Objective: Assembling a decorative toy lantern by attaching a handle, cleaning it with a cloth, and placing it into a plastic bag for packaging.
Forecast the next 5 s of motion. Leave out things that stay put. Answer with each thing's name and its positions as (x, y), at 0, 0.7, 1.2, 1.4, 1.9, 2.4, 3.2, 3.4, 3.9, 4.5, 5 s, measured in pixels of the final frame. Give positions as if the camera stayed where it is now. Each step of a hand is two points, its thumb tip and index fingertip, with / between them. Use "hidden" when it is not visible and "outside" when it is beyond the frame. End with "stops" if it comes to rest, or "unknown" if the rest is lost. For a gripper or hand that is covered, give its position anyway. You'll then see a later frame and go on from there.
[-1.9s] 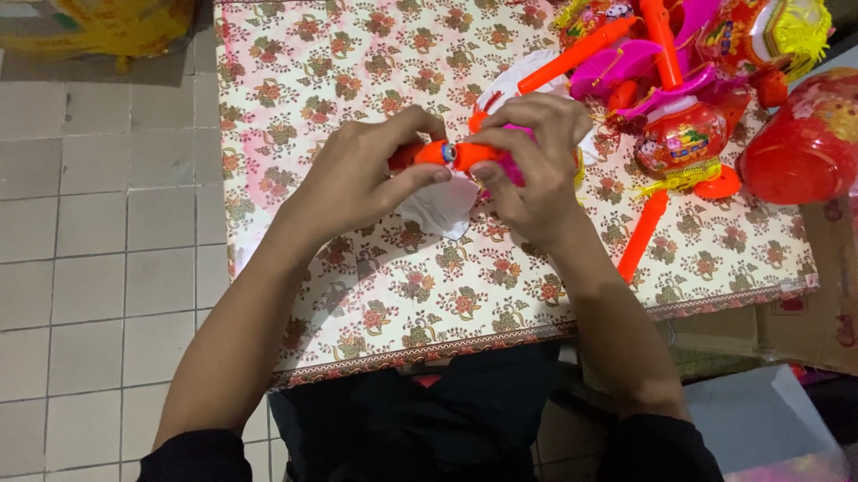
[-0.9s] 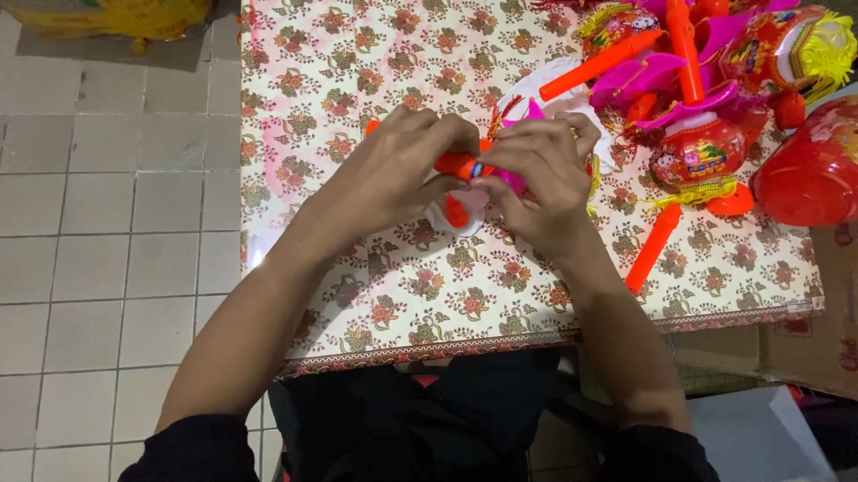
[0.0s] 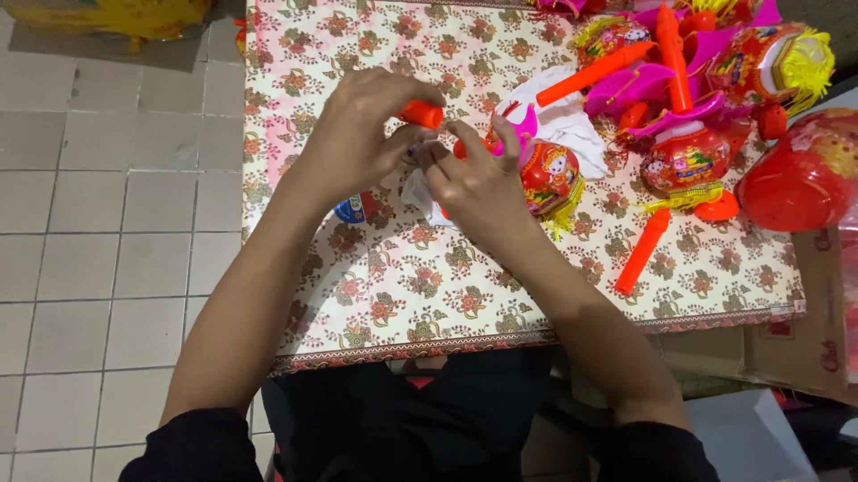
orange plastic handle tube: (416, 112) (414, 86) (408, 81) (376, 57) (394, 78) (428, 123) (417, 159) (418, 162) (416, 175) (429, 163) (418, 158)
small orange handle cap: (445, 212) (445, 212) (445, 212) (445, 212) (445, 212) (445, 212) (441, 198) (436, 196) (482, 175) (471, 162) (458, 162)
blue and white battery: hidden hidden (489, 119) (440, 142) (419, 141) (421, 154) hidden hidden hidden hidden hidden
left hand: (434, 133)/(438, 111) (430, 166)/(464, 153) (423, 87)/(419, 67) (392, 55)/(387, 40) (424, 85)/(408, 54) (431, 131)/(435, 123) (418, 179)/(429, 159) (421, 182)/(432, 164) (428, 193)/(432, 177) (444, 180)/(451, 153) (442, 168)/(438, 160)
right hand: (443, 160)/(432, 165) (460, 165)/(455, 144) (499, 140)/(508, 119) (449, 151)/(454, 132) (446, 156)/(440, 166) (454, 200)/(449, 180) (443, 205)/(441, 193) (442, 197)/(442, 182) (459, 165)/(462, 148) (481, 163)/(463, 116) (456, 170)/(463, 159)

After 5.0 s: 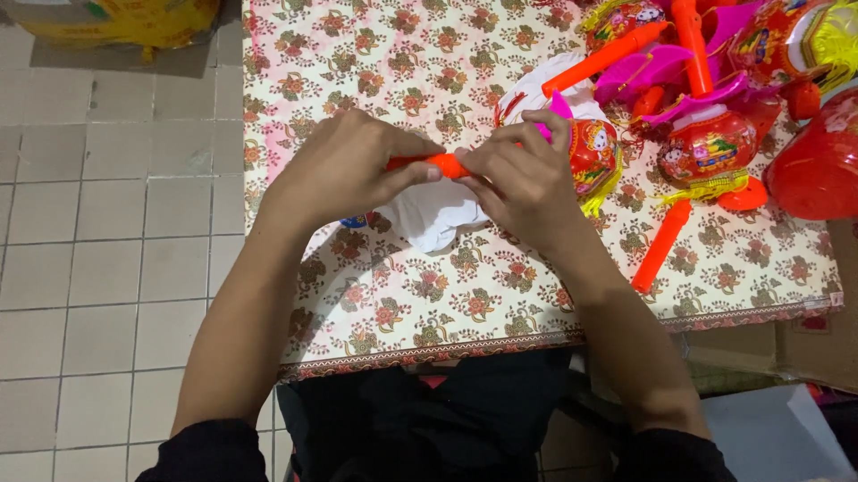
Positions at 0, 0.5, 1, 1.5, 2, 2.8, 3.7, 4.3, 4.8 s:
red toy lantern with pink roof and yellow tassel: (585, 150) (585, 150) (585, 150) (585, 150) (585, 150) (572, 163) (563, 173) (571, 170) (575, 163)
orange plastic handle tube: (413, 163) (417, 156) (411, 158) (412, 161) (429, 145) (448, 140) (430, 124) (438, 113) (451, 131)
small orange handle cap: (454, 166) (461, 158) (470, 163) (463, 166) (493, 149) (514, 141) (508, 150) (514, 143) (523, 140)
left hand: (438, 173)/(435, 164) (425, 161)/(442, 150) (437, 155)/(439, 146) (434, 159)/(441, 154) (452, 172)/(437, 139) (446, 137)/(454, 133) (442, 137)/(460, 112) (424, 108)/(428, 49) (443, 143)/(465, 80)
right hand: (455, 173)/(461, 161) (461, 167)/(472, 149) (465, 170)/(476, 160) (460, 172)/(470, 170) (488, 159)/(503, 149) (503, 152)/(523, 139) (496, 163)/(521, 146) (499, 157)/(522, 135) (524, 148)/(527, 128)

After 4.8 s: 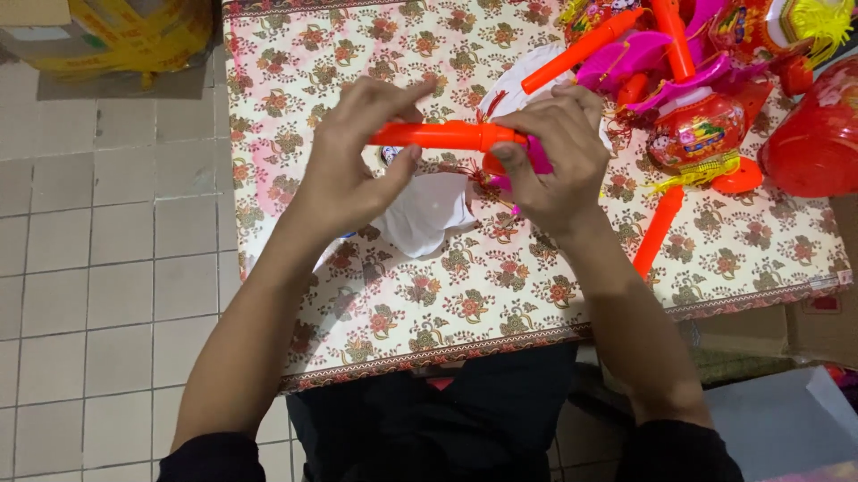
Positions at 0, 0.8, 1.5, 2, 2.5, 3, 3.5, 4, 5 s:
red toy lantern with pink roof and yellow tassel: (542, 158) (535, 159) (550, 157) (520, 138) (354, 59) (391, 85) (489, 145) (493, 151) (481, 130)
orange plastic handle tube: (422, 135) (436, 143) (407, 117) (409, 123) (281, 63) (320, 85) (422, 139) (430, 143) (412, 129)
small orange handle cap: (496, 138) (486, 145) (450, 102) (411, 75) (238, 15) (274, 22) (414, 89) (421, 97) (393, 75)
white wiping cloth: (426, 213) (426, 213) (426, 213) (426, 213) (426, 213) (476, 153) (532, 172) (520, 195) (531, 128)
left hand: (415, 147)/(431, 84) (433, 126)/(419, 134) (405, 130)/(405, 108) (443, 140)/(432, 110) (318, 77)/(325, 52) (384, 115)/(366, 65) (504, 192)/(442, 97) (508, 196)/(452, 88) (469, 160)/(443, 90)
right hand: (495, 146)/(501, 126) (480, 150)/(488, 143) (543, 174)/(522, 88) (521, 139)/(544, 74) (464, 168)/(455, 162) (488, 160)/(477, 140) (549, 129)/(537, 105) (545, 149)/(544, 132) (561, 132)/(536, 98)

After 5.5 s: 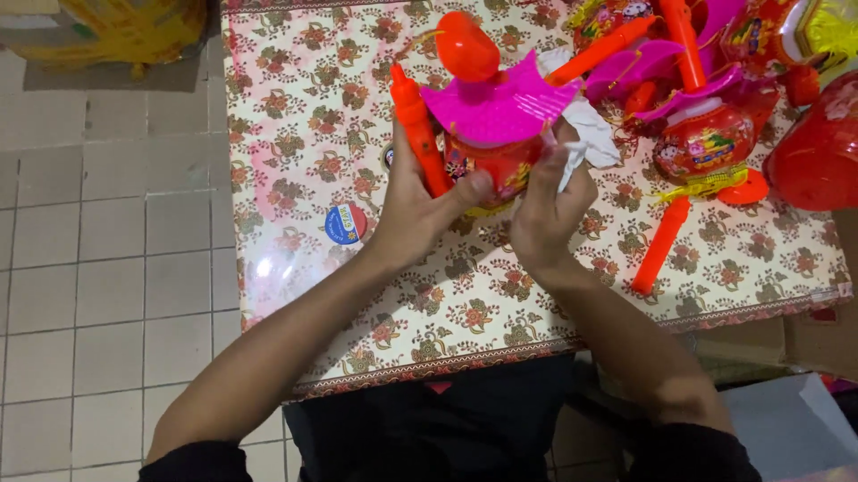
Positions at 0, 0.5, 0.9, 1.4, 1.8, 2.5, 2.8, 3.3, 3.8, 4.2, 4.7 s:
red toy lantern with pink roof and yellow tassel: (493, 150) (482, 150) (452, 111) (442, 117) (447, 129) (426, 140) (435, 139) (415, 160) (396, 155) (414, 166) (426, 152)
orange plastic handle tube: (422, 145) (414, 135) (386, 124) (377, 97) (395, 104) (390, 104) (398, 101) hidden hidden hidden hidden
small orange handle cap: (404, 88) (394, 76) (363, 64) (361, 48) (391, 62) hidden hidden hidden hidden hidden hidden
white wiping cloth: (571, 158) (545, 148) (473, 154) (484, 173) (543, 139) (459, 164) (449, 188) (402, 235) (436, 197) (456, 202) (454, 179)
left hand: (487, 174)/(432, 83) (449, 156)/(448, 99) (415, 125)/(420, 86) (378, 96)/(429, 92) (392, 103)/(438, 99) (398, 130)/(434, 108) (399, 133)/(439, 118) (349, 91)/(425, 101) (364, 105)/(411, 107) (363, 94)/(415, 77) (399, 133)/(405, 56)
right hand: (558, 152)/(533, 120) (531, 172)/(555, 107) (452, 175)/(440, 149) (449, 207)/(453, 172) (531, 168)/(568, 105) (434, 212)/(439, 167) (439, 235)/(432, 196) (417, 251)/(382, 245) (428, 226)/(421, 202) (433, 249)/(450, 175) (437, 205)/(443, 176)

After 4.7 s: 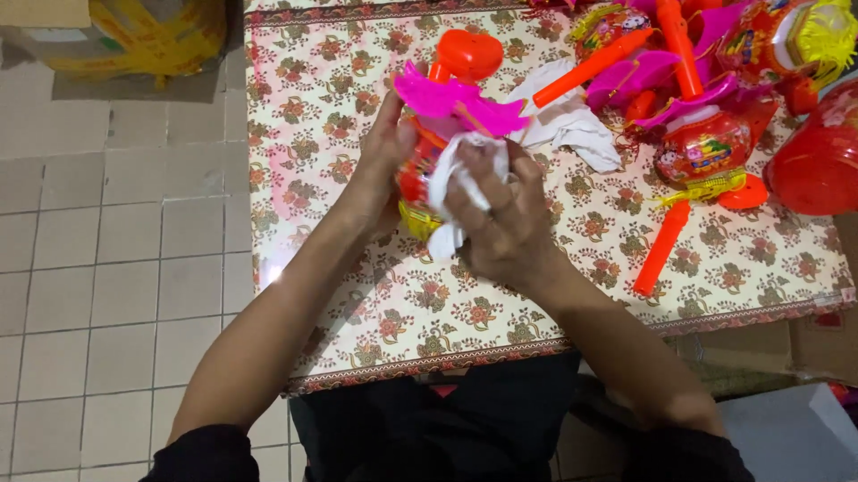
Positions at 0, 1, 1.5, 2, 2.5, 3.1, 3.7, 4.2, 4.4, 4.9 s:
red toy lantern with pink roof and yellow tassel: (437, 154) (458, 151) (399, 155) (410, 160) (468, 136) (441, 151) (451, 137) (449, 125) (416, 117) (455, 121)
orange plastic handle tube: hidden (417, 181) (418, 164) (420, 147) (421, 129) (407, 115) (391, 99) (384, 114) (362, 86) (397, 105)
small orange handle cap: hidden hidden hidden hidden (419, 60) (407, 46) (393, 29) (378, 31) (355, 19) (391, 34)
white wiping cloth: (463, 181) (509, 160) (446, 210) (462, 188) (526, 150) (500, 171) (517, 173) (520, 159) (505, 152) hidden
left hand: (414, 134)/(418, 67) (410, 109)/(447, 87) (348, 123)/(411, 99) (367, 127)/(425, 112) (409, 106)/(386, 56) (401, 156)/(391, 53) (435, 180)/(388, 59) (458, 178)/(360, 45) (390, 139)/(375, 60) (448, 153)/(396, 55)
right hand: (446, 206)/(453, 177) (484, 219)/(493, 144) (427, 222)/(426, 217) (444, 243)/(443, 173) (511, 166)/(525, 131) (479, 204)/(499, 129) (501, 191)/(502, 157) (508, 170)/(526, 113) (516, 162)/(511, 158) (505, 142)/(513, 84)

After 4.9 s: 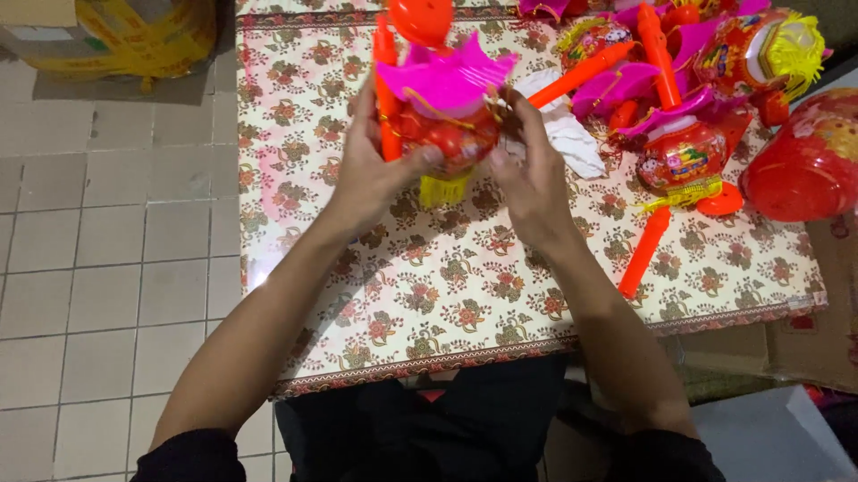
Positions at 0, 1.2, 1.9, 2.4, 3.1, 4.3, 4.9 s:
red toy lantern with pink roof and yellow tassel: (445, 123) (519, 140) (852, 450) (810, 464) (773, 444) (434, 284) (455, 177)
orange plastic handle tube: (389, 107) (459, 171) (798, 414) (763, 439) (726, 421) (371, 295) (406, 216)
small orange handle cap: (383, 37) (447, 110) (853, 390) (795, 413) (748, 388) (372, 227) (398, 156)
clear plastic bag: (761, 434) (761, 434) (761, 434) outside outside (637, 272) (571, 172)
left hand: (439, 154)/(388, 58) (495, 162)/(487, 91) outside (806, 458)/(792, 447) (755, 426)/(751, 424) (378, 256)/(429, 237) (417, 161)/(446, 171)
right hand: (494, 145)/(503, 90) (554, 151)/(560, 127) outside (658, 476)/(720, 471) outside (593, 277)/(586, 244) (485, 289)/(497, 248)

